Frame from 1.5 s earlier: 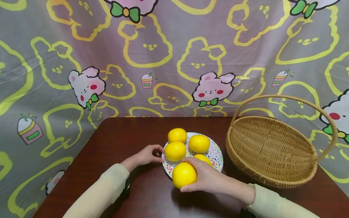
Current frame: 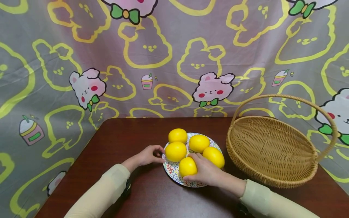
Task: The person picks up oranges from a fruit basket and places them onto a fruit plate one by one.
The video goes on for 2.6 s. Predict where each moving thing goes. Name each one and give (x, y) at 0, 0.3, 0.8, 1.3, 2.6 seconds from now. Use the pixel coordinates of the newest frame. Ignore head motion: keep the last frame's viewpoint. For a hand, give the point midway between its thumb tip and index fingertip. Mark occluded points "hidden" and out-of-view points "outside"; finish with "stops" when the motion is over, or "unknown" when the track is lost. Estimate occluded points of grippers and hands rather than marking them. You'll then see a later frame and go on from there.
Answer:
right hand: (186, 167) (186, 164) (186, 165) (186, 165) (206, 151)

